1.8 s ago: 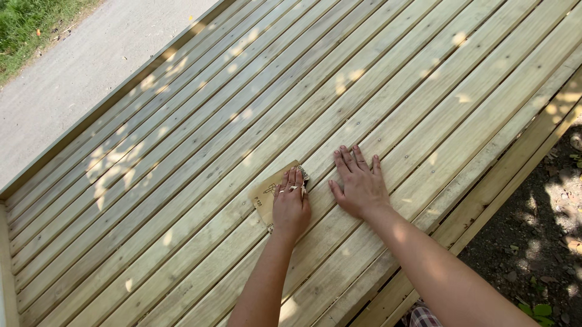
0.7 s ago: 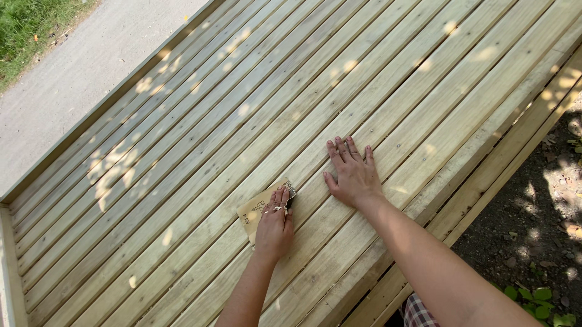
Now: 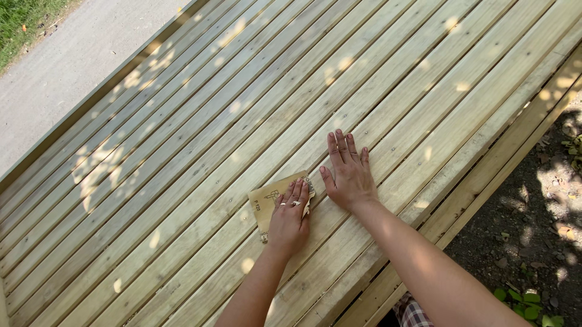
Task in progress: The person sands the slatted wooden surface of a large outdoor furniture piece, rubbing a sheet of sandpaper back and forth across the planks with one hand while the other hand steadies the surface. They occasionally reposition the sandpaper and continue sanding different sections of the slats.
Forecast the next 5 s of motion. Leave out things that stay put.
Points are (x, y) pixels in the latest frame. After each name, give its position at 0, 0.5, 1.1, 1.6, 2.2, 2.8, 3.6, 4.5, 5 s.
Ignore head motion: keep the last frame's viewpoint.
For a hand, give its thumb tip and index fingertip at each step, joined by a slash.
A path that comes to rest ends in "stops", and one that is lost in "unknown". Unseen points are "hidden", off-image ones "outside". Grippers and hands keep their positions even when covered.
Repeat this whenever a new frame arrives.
tan and black sandpaper sheet: (280, 203) (227, 202) (283, 162) (343, 89) (305, 70) (219, 149) (236, 134) (257, 143) (271, 140)
left hand: (307, 211)/(305, 181) (252, 197)/(246, 177) (261, 152)/(266, 154) (194, 187)/(174, 182) (188, 190)/(166, 186) (187, 182)/(165, 180) (190, 182)/(167, 179) (191, 185)/(168, 182) unknown
right hand: (323, 167)/(334, 133) (338, 151)/(352, 120) (300, 131)/(274, 148) (329, 100)/(325, 70) (289, 87)/(281, 72) (214, 170)/(198, 159) (215, 156)/(204, 133) (239, 157)/(228, 145) (252, 154)/(243, 134)

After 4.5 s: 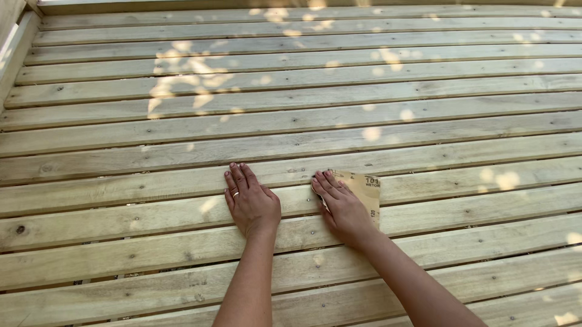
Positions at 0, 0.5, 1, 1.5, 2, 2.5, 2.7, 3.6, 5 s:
tan and black sandpaper sheet: (351, 198) (372, 212) (398, 196) (404, 184) (421, 186) (451, 188) (387, 185) (460, 182) (439, 156)
right hand: (324, 196)/(320, 174) (344, 209)/(347, 182) (362, 201)/(362, 171) (366, 186)/(360, 156) (382, 187)/(379, 160) (410, 176)/(408, 155) (375, 181)/(371, 161) (413, 184)/(412, 162) (411, 156)/(414, 134)

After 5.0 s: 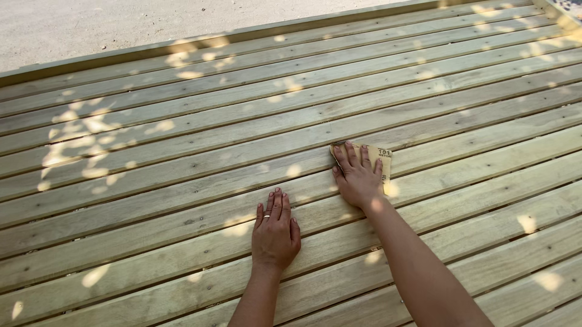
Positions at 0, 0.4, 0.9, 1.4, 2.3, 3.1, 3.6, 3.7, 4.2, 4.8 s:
tan and black sandpaper sheet: (363, 167) (384, 210) (319, 191) (331, 183) (330, 174) (379, 196) (376, 175) (370, 184) (388, 186) (386, 191)
left hand: (291, 218)/(283, 193) (294, 237)/(275, 212) (280, 225)/(257, 205) (283, 225)/(259, 204) (283, 224)/(261, 203) (286, 225)/(261, 204) (315, 210)/(288, 189) (319, 202)/(293, 183) (318, 200)/(297, 179) (317, 199)/(296, 178)
right hand: (337, 172)/(337, 149) (358, 214)/(354, 188) (310, 212)/(293, 203) (317, 200)/(309, 194) (304, 191)/(304, 168) (349, 207)/(348, 184) (351, 186)/(354, 164) (350, 189)/(349, 167) (353, 196)/(350, 174) (355, 191)/(352, 171)

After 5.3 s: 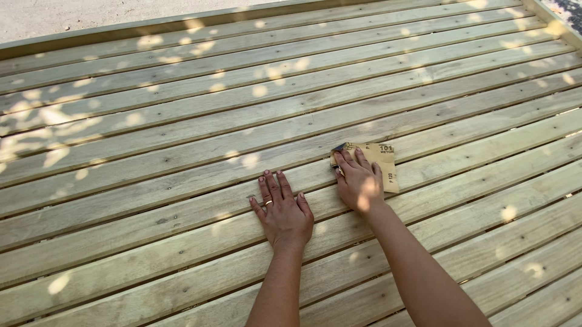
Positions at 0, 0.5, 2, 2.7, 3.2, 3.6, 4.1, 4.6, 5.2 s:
tan and black sandpaper sheet: (365, 167) (335, 173) (427, 188) (389, 206) (395, 204) (363, 222) (350, 232) (357, 228) (383, 250)
left hand: (299, 194)/(277, 172) (297, 193)/(276, 170) (285, 213)/(267, 191) stops
right hand: (338, 179)/(338, 160) (317, 176)/(313, 157) (365, 192)/(395, 163) (358, 220)/(352, 197) (362, 220)/(360, 195) (379, 206)/(373, 213) (359, 233)/(357, 225) (363, 231)/(360, 225) (392, 247)/(385, 238)

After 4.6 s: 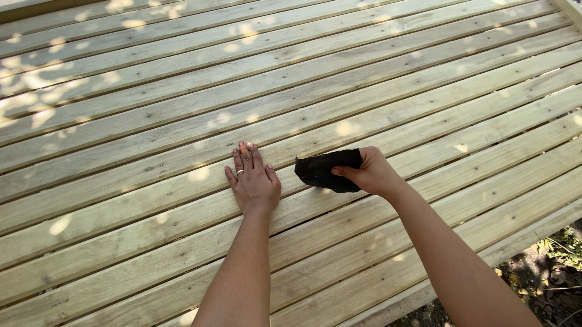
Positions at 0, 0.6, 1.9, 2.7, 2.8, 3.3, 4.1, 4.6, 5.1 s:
tan and black sandpaper sheet: (329, 171) (352, 188) (327, 175) (314, 139) (310, 132) (290, 184) (255, 159) (206, 193) (252, 179)
right hand: (335, 172)/(333, 168) (360, 184)/(354, 177) (311, 193)/(307, 165) (303, 180)/(315, 141) (291, 162)/(307, 124) (285, 210)/(274, 195) (306, 169)/(309, 150) (315, 177)/(320, 156) (315, 179)/(320, 158)

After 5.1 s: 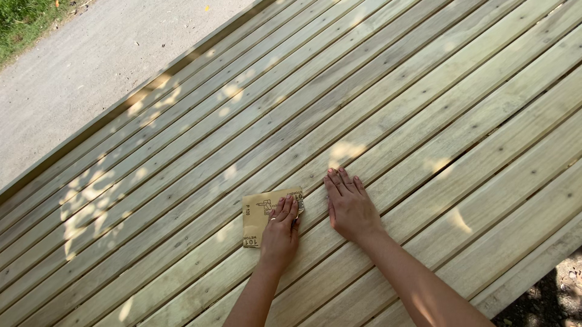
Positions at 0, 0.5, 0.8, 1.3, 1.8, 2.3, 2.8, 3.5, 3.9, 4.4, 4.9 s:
tan and black sandpaper sheet: (271, 217) (271, 214) (285, 188) (275, 186) (271, 196) (281, 183) (289, 170) (270, 169) (186, 248) (179, 240) (262, 185)
left hand: (298, 218)/(296, 199) (295, 216)/(295, 198) (310, 189)/(306, 172) (304, 183)/(297, 165) (296, 190)/(289, 173) (301, 183)/(299, 163) (309, 172)/(308, 151) (290, 166)/(284, 149) (211, 225)/(202, 213) (205, 221)/(201, 207) (279, 181)/(273, 166)
right hand: (330, 199)/(329, 176) (331, 197)/(329, 175) (329, 196)/(329, 171) (325, 197)/(327, 167) (325, 189)/(327, 159) (328, 190)/(329, 163) (329, 191)/(331, 163) (332, 190)/(332, 162) (332, 189)/(332, 162) (331, 184)/(331, 158) (333, 181)/(333, 154)

